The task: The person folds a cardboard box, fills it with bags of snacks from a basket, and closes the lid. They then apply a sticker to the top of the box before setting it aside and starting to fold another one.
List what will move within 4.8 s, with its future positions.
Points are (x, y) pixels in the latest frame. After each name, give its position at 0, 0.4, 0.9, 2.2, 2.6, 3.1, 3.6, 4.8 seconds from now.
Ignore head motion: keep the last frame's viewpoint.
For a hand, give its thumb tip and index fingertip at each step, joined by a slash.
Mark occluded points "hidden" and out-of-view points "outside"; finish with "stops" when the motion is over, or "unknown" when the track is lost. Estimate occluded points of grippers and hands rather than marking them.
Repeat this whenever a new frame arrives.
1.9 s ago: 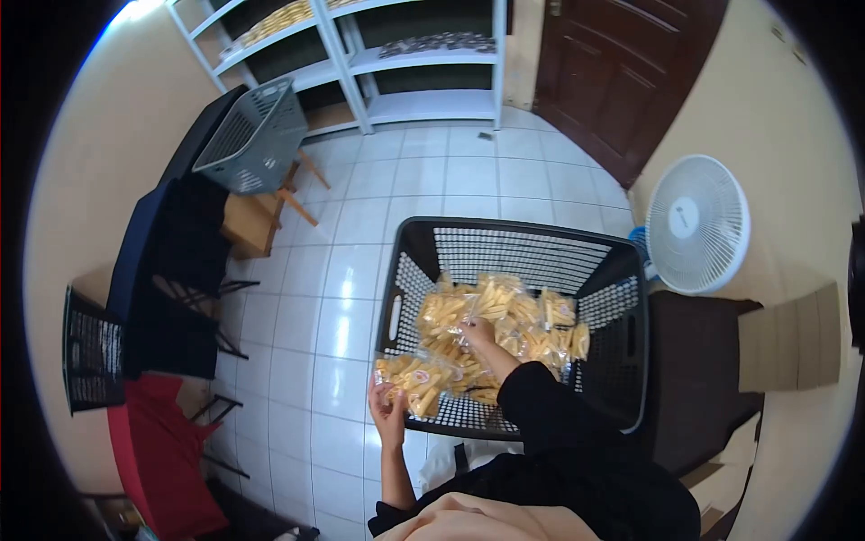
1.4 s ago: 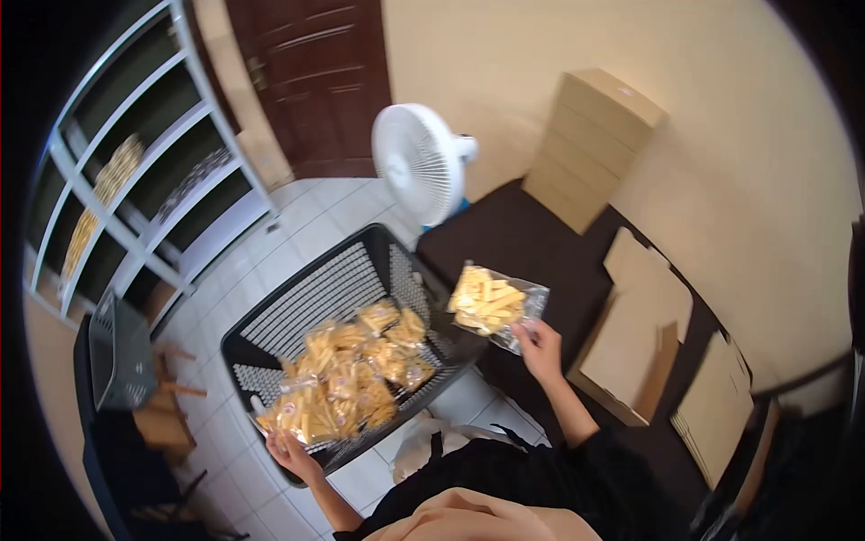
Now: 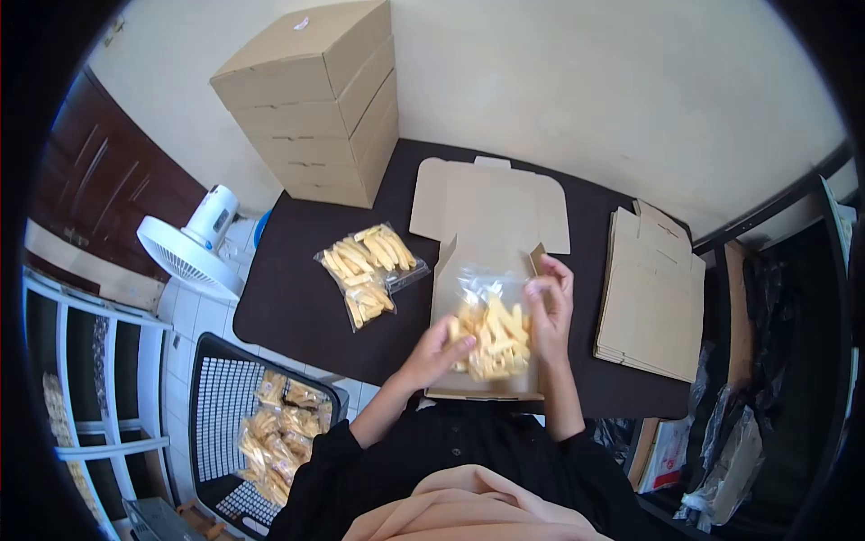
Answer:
clear bag of yellow snack sticks: (499, 335) (462, 351) (467, 359) (454, 354) (454, 352) (456, 361) stops
clear bag of yellow snack sticks: (468, 335) (419, 332) (363, 326) (467, 305) stops
clear bag of yellow snack sticks: (388, 253) (388, 253) (388, 253) (388, 253) (388, 253) (388, 254) (403, 256) (516, 311)
right hand: (527, 286)/(524, 290) (478, 316)/(479, 319) (460, 349)/(468, 304) (480, 311)/(493, 296) (473, 317)/(483, 292) (477, 316)/(491, 290) (473, 338)/(483, 306) (514, 315)/(531, 291)

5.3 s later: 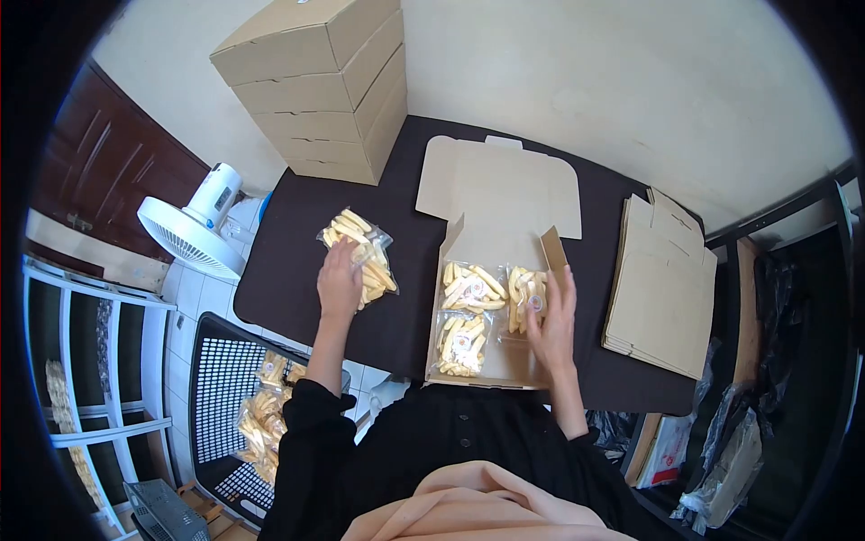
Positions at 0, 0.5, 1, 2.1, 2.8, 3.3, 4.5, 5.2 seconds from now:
clear bag of yellow snack sticks: (351, 235) (461, 280) (507, 355) (516, 356) stops
clear bag of yellow snack sticks: (373, 276) (373, 276) (373, 276) (365, 261) (498, 310) (463, 336) stops
clear bag of yellow snack sticks: hidden hidden hidden hidden hidden hidden (252, 435) (225, 381)
left hand: (357, 268)/(353, 243) (412, 290)/(419, 294) (479, 364)/(484, 338) (379, 293)/(360, 254) (418, 319)/(396, 283) unknown
right hand: (535, 305)/(552, 273) (533, 302)/(557, 264) (518, 345)/(528, 329) (499, 310)/(510, 277) (493, 311)/(528, 280) (458, 346)/(500, 303) (329, 430)/(312, 404) (328, 428)/(312, 403)

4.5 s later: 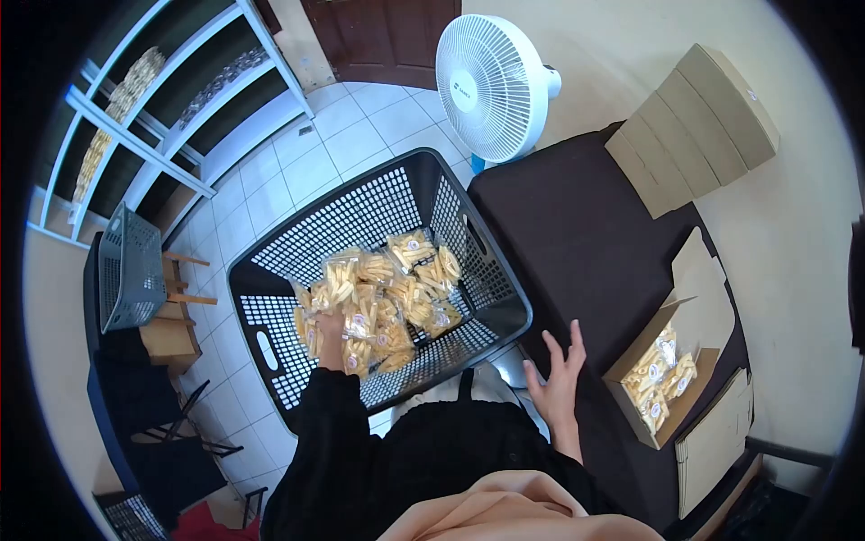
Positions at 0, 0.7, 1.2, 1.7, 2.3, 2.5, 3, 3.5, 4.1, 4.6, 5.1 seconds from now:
clear bag of yellow snack sticks: (334, 284) (430, 233) (630, 393) (674, 365) (662, 344) (662, 344) (690, 326) (661, 337) (663, 338) (672, 347) (672, 347)
left hand: (340, 302)/(314, 310) (423, 257)/(413, 236) (654, 389)/(659, 369) (669, 397)/(677, 372) (637, 420)/(647, 396) (636, 420)/(648, 396) (639, 416)/(649, 392) (642, 405)/(650, 390) (624, 339)/(624, 331) (455, 279)/(456, 275) (452, 274)/(446, 271)
right hand: (530, 365)/(547, 333) (535, 364)/(552, 334) (645, 419)/(669, 395) (699, 383)/(710, 378) (671, 358)/(693, 341) (669, 364)/(688, 340) (722, 338)/(719, 328) (672, 356)/(689, 325) (670, 353)/(695, 326) (615, 343)/(626, 320) (641, 377)/(658, 363)

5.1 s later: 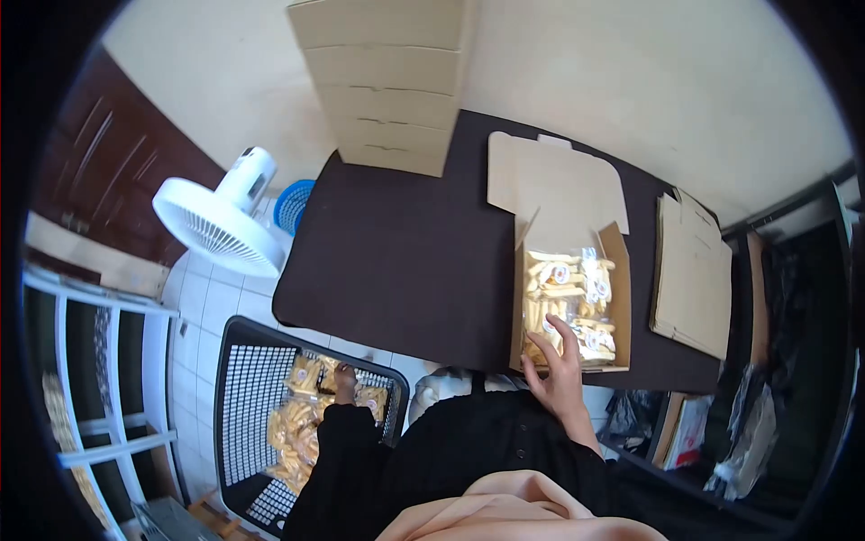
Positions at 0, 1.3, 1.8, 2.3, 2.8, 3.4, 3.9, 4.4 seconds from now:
clear bag of yellow snack sticks: hidden (273, 380) (544, 290) (596, 289) (594, 343) (608, 276) stops
left hand: (351, 360)/(346, 360) (287, 393)/(270, 393) (537, 355)/(526, 315) (591, 326)/(579, 299) (591, 343)/(590, 316) (574, 294)/(570, 254) (572, 301)/(573, 257) (590, 313)/(605, 282)
right hand: (529, 359)/(533, 335) (506, 356)/(505, 334) (546, 335)/(551, 278) (601, 316)/(604, 288) (601, 381)/(613, 318) (605, 286)/(635, 265) (591, 288)/(616, 266) (609, 292)/(618, 272)

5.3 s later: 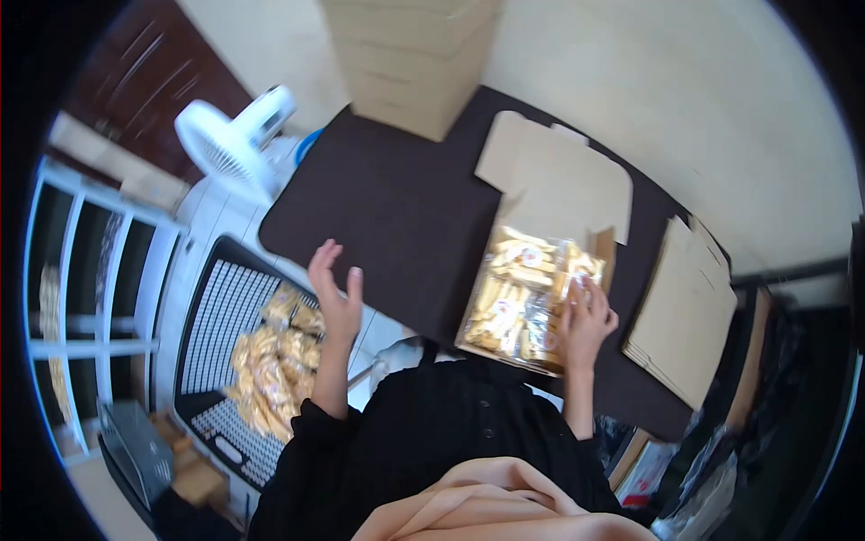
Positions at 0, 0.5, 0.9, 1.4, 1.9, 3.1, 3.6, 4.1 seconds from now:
clear bag of yellow snack sticks: hidden (298, 346) (298, 346) (303, 335) (301, 281) (557, 330) (551, 338) (548, 339)
left hand: (355, 271)/(338, 248) (300, 357)/(299, 363) (290, 352)/(303, 362) (295, 333)/(307, 338) (308, 318)/(298, 298) (536, 354)/(550, 302) (541, 353)/(559, 302) (512, 194)/(517, 207)
right hand: (569, 305)/(575, 284) (569, 302)/(580, 285) (415, 298)/(409, 279) (381, 312)/(372, 296) (401, 311)/(399, 285) (562, 349)/(596, 316) (585, 346)/(613, 320) (617, 238)/(608, 241)

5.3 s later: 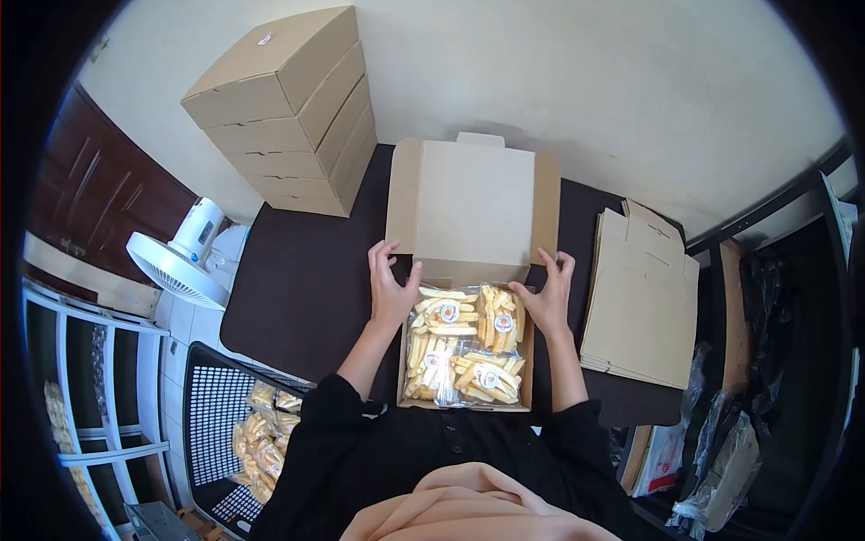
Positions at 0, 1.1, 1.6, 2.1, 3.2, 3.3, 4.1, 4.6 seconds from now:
cardboard box with hinged lid: (468, 318) (469, 341) (472, 345) (472, 267) stops
left hand: (417, 267)/(395, 242) (416, 324)/(414, 283) (409, 382)/(404, 352) (412, 289)/(400, 249) unknown
right hand: (514, 286)/(544, 250) (533, 323)/(540, 290) (507, 395)/(521, 373) (513, 308)/(547, 281) (525, 323)/(530, 295) (526, 325)/(530, 296) (484, 342)/(504, 300) (483, 331)/(493, 304)

